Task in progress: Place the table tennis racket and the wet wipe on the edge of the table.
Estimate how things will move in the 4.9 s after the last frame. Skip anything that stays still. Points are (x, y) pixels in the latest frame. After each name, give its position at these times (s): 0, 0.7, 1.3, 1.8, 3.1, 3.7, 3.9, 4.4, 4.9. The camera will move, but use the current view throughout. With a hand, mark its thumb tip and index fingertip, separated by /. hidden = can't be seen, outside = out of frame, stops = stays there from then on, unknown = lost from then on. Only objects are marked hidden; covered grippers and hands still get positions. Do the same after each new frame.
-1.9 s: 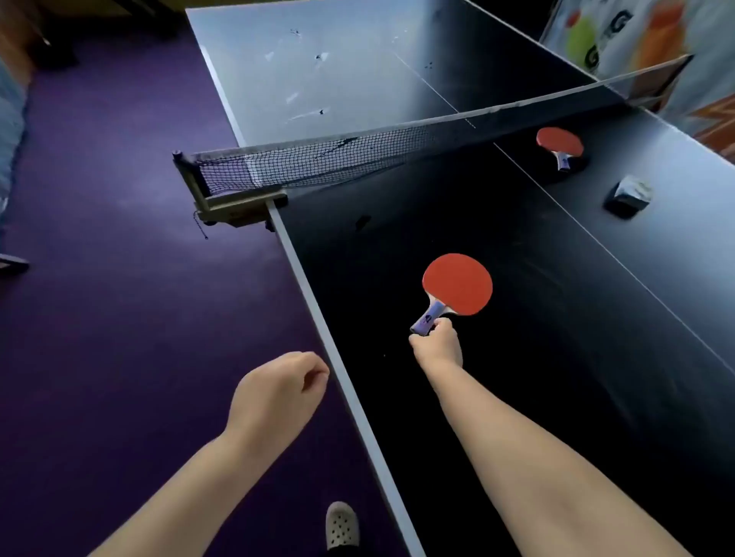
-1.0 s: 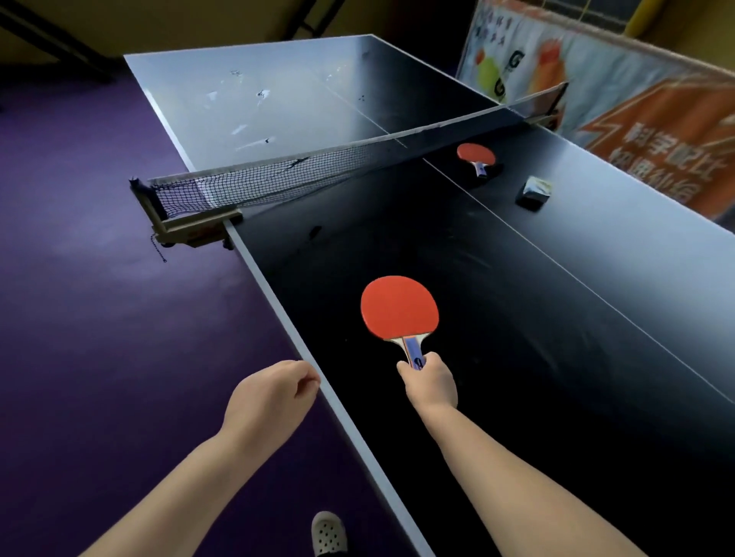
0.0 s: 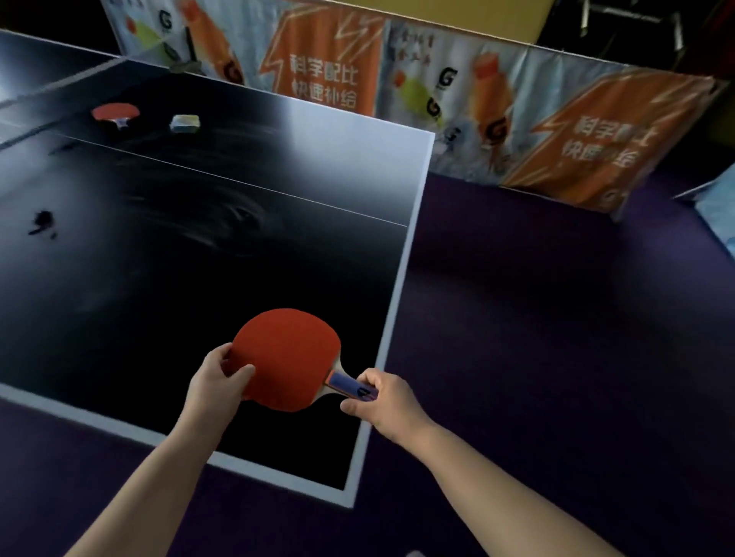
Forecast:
red table tennis racket with purple handle: (292, 362) (444, 276) (438, 173) (430, 132) (392, 129) stops
left hand: (252, 364)/(232, 341) (427, 280)/(415, 269) (428, 170)/(419, 165) (424, 127)/(415, 126) (395, 126)/(379, 122) (402, 104)/(394, 103) (391, 95)/(384, 94) (344, 76)/(337, 75) (296, 68)/(291, 68)
right hand: (340, 406)/(363, 404) (499, 291)/(498, 283) (482, 181)/(483, 173) (467, 134)/(464, 130) (419, 121)/(415, 124) (409, 85)/(406, 89) (396, 80)/(394, 84) (344, 60)/(342, 65) (291, 60)/(291, 64)

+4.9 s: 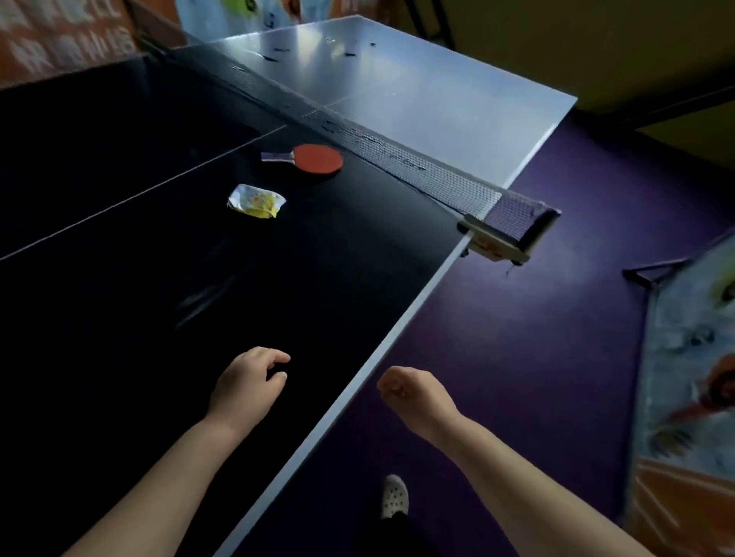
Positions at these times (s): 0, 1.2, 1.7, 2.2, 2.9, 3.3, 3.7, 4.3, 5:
red table tennis racket with purple handle: (314, 158) (314, 158) (316, 154) (320, 172) (221, 329) (122, 454) outside outside outside
left hand: (282, 367)/(289, 352) (278, 184)/(277, 178) (279, 182)/(278, 176) (283, 178)/(268, 168) (134, 360)/(138, 348) outside outside outside outside
right hand: (389, 387)/(380, 386) (318, 164)/(314, 169) (283, 153)/(279, 151) (293, 178)/(287, 174) (213, 334)/(184, 316) (158, 403)/(135, 384) (39, 552)/(15, 530) outside (118, 459)/(95, 461)

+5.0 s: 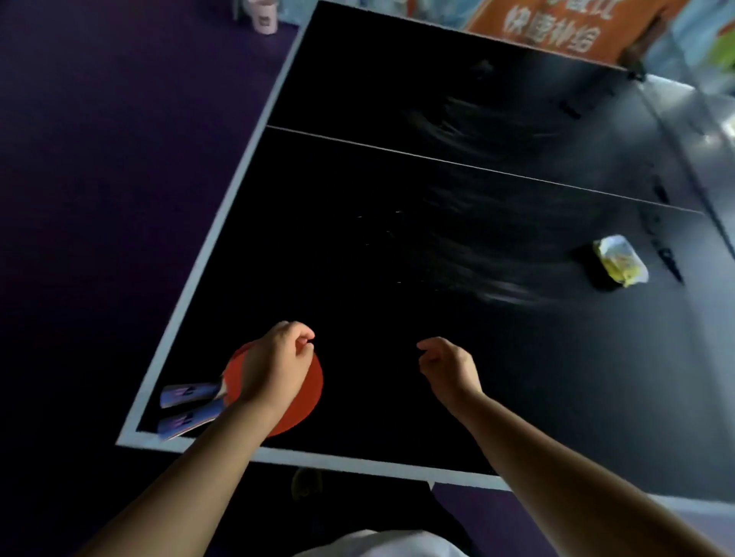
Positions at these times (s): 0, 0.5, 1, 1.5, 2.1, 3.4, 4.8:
yellow and white wet wipe pack: (620, 261) (620, 261) (617, 256) (618, 268) (407, 316) (251, 374) (251, 374)
left hand: (306, 345)/(309, 337) (514, 288)/(520, 284) (543, 277)/(548, 275) (551, 283)/(557, 280) (404, 307)/(380, 271) (332, 381)/(333, 348) outside
right hand: (430, 361)/(416, 346) (613, 320)/(601, 310) (632, 257)/(640, 267) (647, 278)/(641, 281) (428, 307)/(438, 306) (401, 386)/(389, 377) outside

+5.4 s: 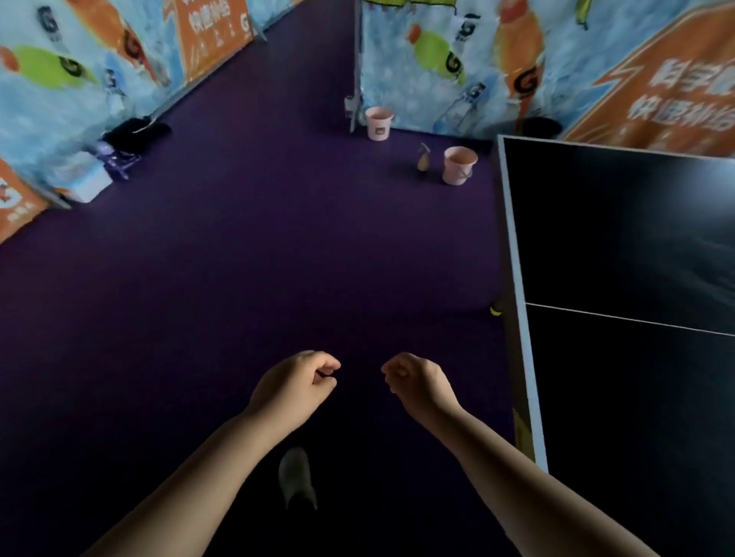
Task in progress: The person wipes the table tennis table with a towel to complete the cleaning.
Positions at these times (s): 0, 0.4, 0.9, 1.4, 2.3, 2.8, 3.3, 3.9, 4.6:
yellow-green and grey towel: (583, 11) (583, 11) (583, 11) (583, 11) (583, 11) (583, 11) outside (603, 4) (648, 41)
left hand: (334, 376)/(342, 361) (370, 211)/(376, 208) (439, 122)/(442, 123) (457, 73)/(460, 72) (524, 31)/(527, 32) (569, 13)/(572, 13) outside outside (660, 4)/(664, 4)
right hand: (393, 371)/(381, 370) (423, 234)/(415, 235) (478, 151)/(472, 152) (493, 84)/(488, 86) (550, 45)/(548, 38) (593, 18)/(589, 20) outside/(607, 1) (617, 5)/(616, 6) (657, 18)/(656, 16)

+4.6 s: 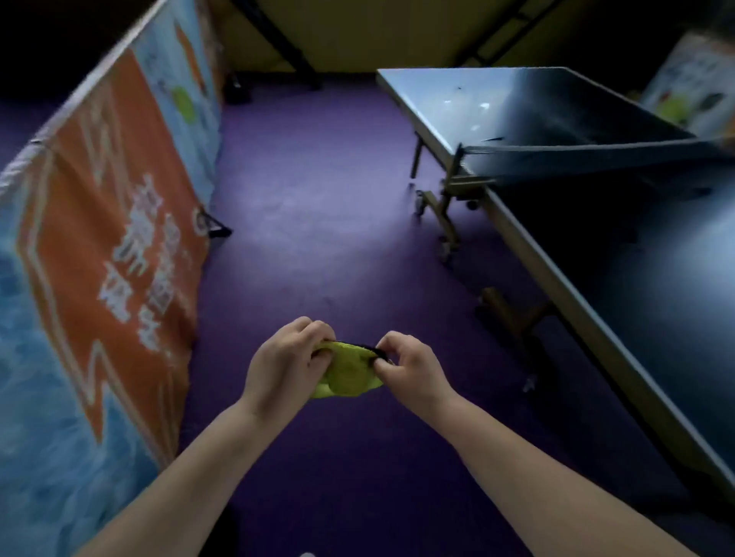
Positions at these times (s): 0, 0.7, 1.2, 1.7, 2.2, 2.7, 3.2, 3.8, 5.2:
yellow-green and grey towel: (348, 369) outside outside outside outside outside outside outside outside
left hand: (325, 356)/(329, 345) outside outside outside outside outside outside outside outside
right hand: (374, 363)/(376, 365) outside outside outside outside outside outside outside outside

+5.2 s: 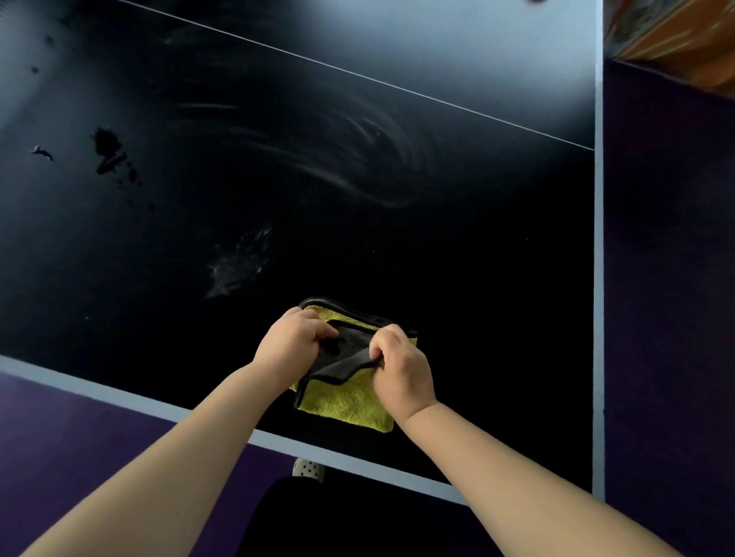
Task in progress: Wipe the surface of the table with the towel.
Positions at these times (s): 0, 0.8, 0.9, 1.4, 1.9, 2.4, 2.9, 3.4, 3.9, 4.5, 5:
yellow-green and grey towel: (348, 370) (339, 360) (337, 358) (367, 369) (530, 506) (574, 435) (580, 260) (580, 159) (564, 168) (548, 322) (510, 458)
left hand: (313, 335)/(337, 330) (311, 315)/(316, 298) (310, 311)/(311, 292) (312, 360)/(304, 324) (408, 403)/(421, 362) (457, 347)/(465, 307) (499, 268)/(502, 203) (495, 263)/(504, 199) (495, 265)/(507, 198) (481, 290)/(484, 236) (420, 328)/(427, 280)
right hand: (387, 368)/(373, 356) (375, 372)/(371, 339) (366, 377)/(358, 346) (338, 400)/(336, 354) (509, 510)/(540, 462) (538, 394)/(593, 394) (555, 236)/(598, 233) (559, 141)/(593, 134) (535, 161)/(546, 136) (512, 318)/(525, 279) (470, 427)/(507, 410)

